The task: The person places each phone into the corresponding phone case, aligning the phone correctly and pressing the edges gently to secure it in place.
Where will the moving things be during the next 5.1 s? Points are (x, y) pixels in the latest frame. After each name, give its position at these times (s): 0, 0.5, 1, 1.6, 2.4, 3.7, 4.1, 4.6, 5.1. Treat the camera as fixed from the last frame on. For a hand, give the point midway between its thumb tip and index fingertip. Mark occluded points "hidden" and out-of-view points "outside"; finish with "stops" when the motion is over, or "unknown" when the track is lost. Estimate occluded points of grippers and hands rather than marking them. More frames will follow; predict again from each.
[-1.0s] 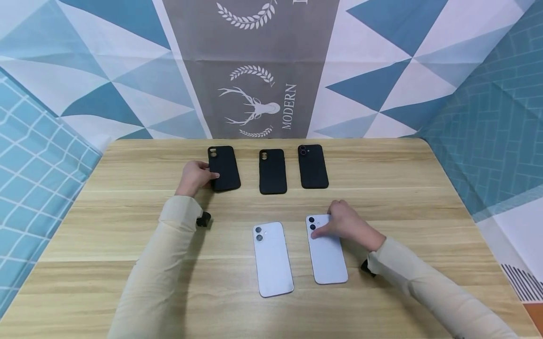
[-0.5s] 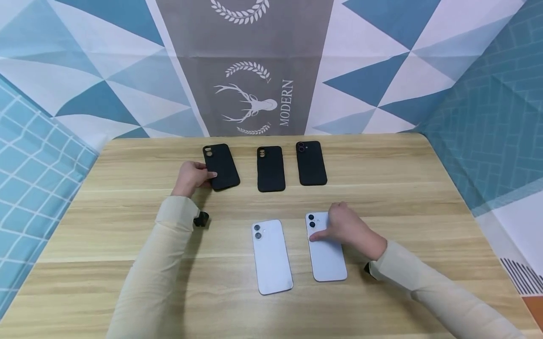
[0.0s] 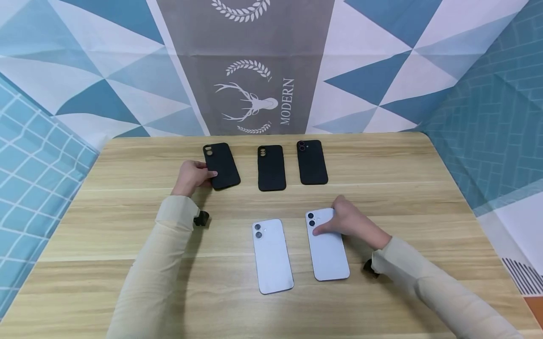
black phone case: (221, 166) (222, 166) (225, 163) (237, 169) (264, 187) (283, 207) (288, 211) (293, 217) (296, 219)
white phone: (327, 244) (325, 247) (325, 247) (325, 244) (320, 231) (312, 222) stops
left hand: (205, 169) (204, 168) (206, 165) (218, 172) (244, 190) (264, 211) (270, 214) (275, 220) (279, 223)
right hand: (320, 223) (321, 221) (320, 224) (323, 220) (321, 206) (315, 196) stops

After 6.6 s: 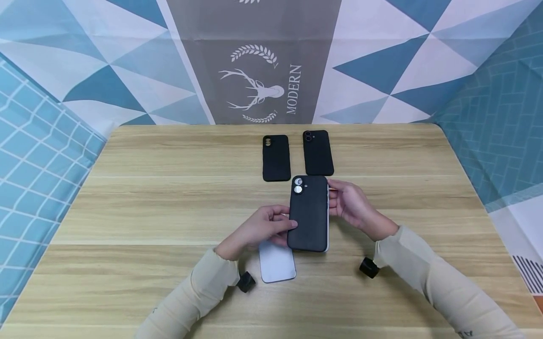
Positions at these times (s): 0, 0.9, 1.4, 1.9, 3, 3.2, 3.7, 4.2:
black phone case: (308, 213) (311, 214) (312, 214) (314, 216) (319, 222) (318, 220) (307, 207) (291, 190)
white phone: (312, 215) (312, 215) (312, 215) (314, 216) (319, 222) (318, 220) (307, 207) (291, 190)
left hand: (291, 222) (295, 224) (296, 223) (295, 218) (305, 218) (304, 217) (293, 207) (281, 195)
right hand: (320, 185) (315, 185) (316, 184) (313, 186) (307, 191) (307, 190) (316, 190) (316, 204)

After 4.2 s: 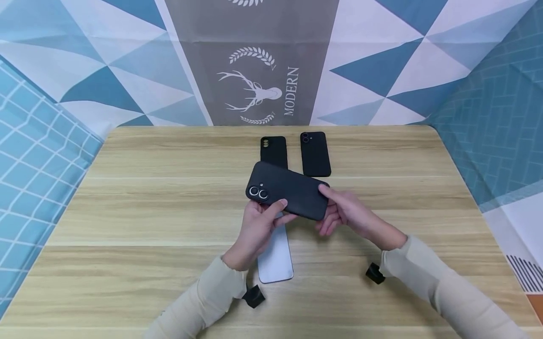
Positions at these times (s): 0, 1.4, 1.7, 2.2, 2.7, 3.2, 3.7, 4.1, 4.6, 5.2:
black phone case: (288, 191) (291, 185) (289, 184) (291, 192) (305, 209) (311, 222) (308, 200) (309, 191) stops
white phone: (288, 191) (291, 185) (289, 184) (291, 192) (305, 209) (311, 222) (308, 200) (309, 191) stops
left hand: (279, 195) (283, 191) (290, 193) (284, 200) (295, 214) (303, 226) (299, 213) (302, 218) (301, 220) (295, 221)
right hand: (313, 205) (309, 214) (307, 214) (321, 196) (310, 184) (315, 188) (331, 178) (337, 173) (340, 176) (342, 184)

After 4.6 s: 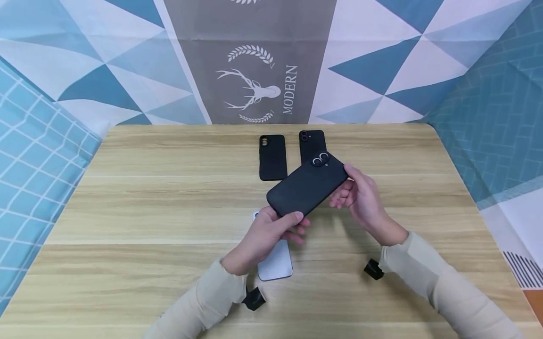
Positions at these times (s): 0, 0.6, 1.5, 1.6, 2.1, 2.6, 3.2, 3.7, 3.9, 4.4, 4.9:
left hand: (300, 217) (293, 219) (291, 227) (292, 224) (282, 213) (283, 213) (291, 213) (282, 212) (287, 215) (284, 211) (297, 216)
right hand: (338, 173) (341, 182) (339, 175) (340, 175) (346, 178) (315, 202) (304, 213) (314, 217) (316, 217) (307, 220) (306, 214)

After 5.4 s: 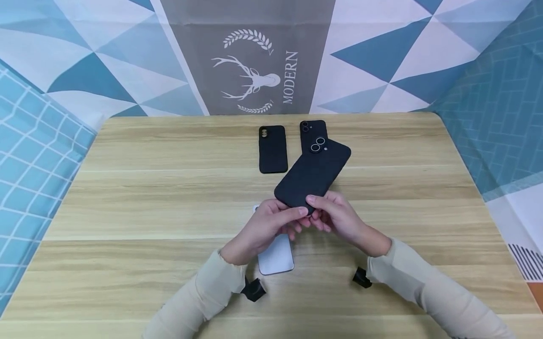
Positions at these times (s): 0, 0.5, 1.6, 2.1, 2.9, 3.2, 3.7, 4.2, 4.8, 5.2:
black phone case: (313, 175) (305, 182) (297, 187) (296, 181) (317, 165) (325, 158) (338, 148) (348, 140) stops
white phone: (313, 175) (305, 182) (297, 187) (296, 181) (317, 165) (325, 158) (338, 148) (348, 140) stops
left hand: (303, 215) (291, 206) (280, 198) (280, 194) (262, 153) (260, 147) stops
right hand: (307, 211) (312, 215) (305, 193) (310, 184) (327, 168) (335, 160) (347, 148) (358, 140) (357, 138) (351, 143)

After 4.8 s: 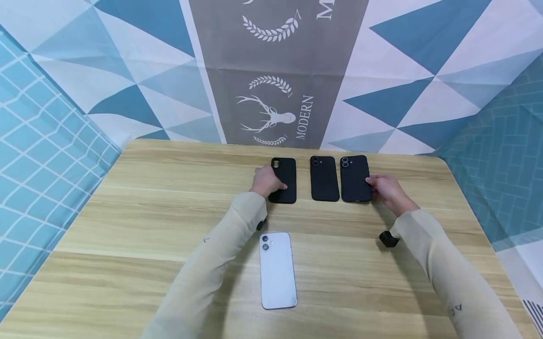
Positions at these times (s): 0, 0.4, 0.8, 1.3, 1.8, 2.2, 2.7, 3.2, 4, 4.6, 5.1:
black phone case: (283, 180) (283, 180) (282, 179) (280, 180) (277, 177) (275, 179) (272, 180) (271, 184) (268, 185) (266, 184) (261, 184)
left hand: (274, 179) (274, 179) (272, 178) (266, 176) (264, 173) (261, 174) (257, 174) (257, 178) (253, 180) (251, 180) (246, 180)
right hand: (365, 177) (359, 181) (353, 188) (353, 189) (354, 194) (351, 190) (310, 222) (283, 241) (276, 250) stops

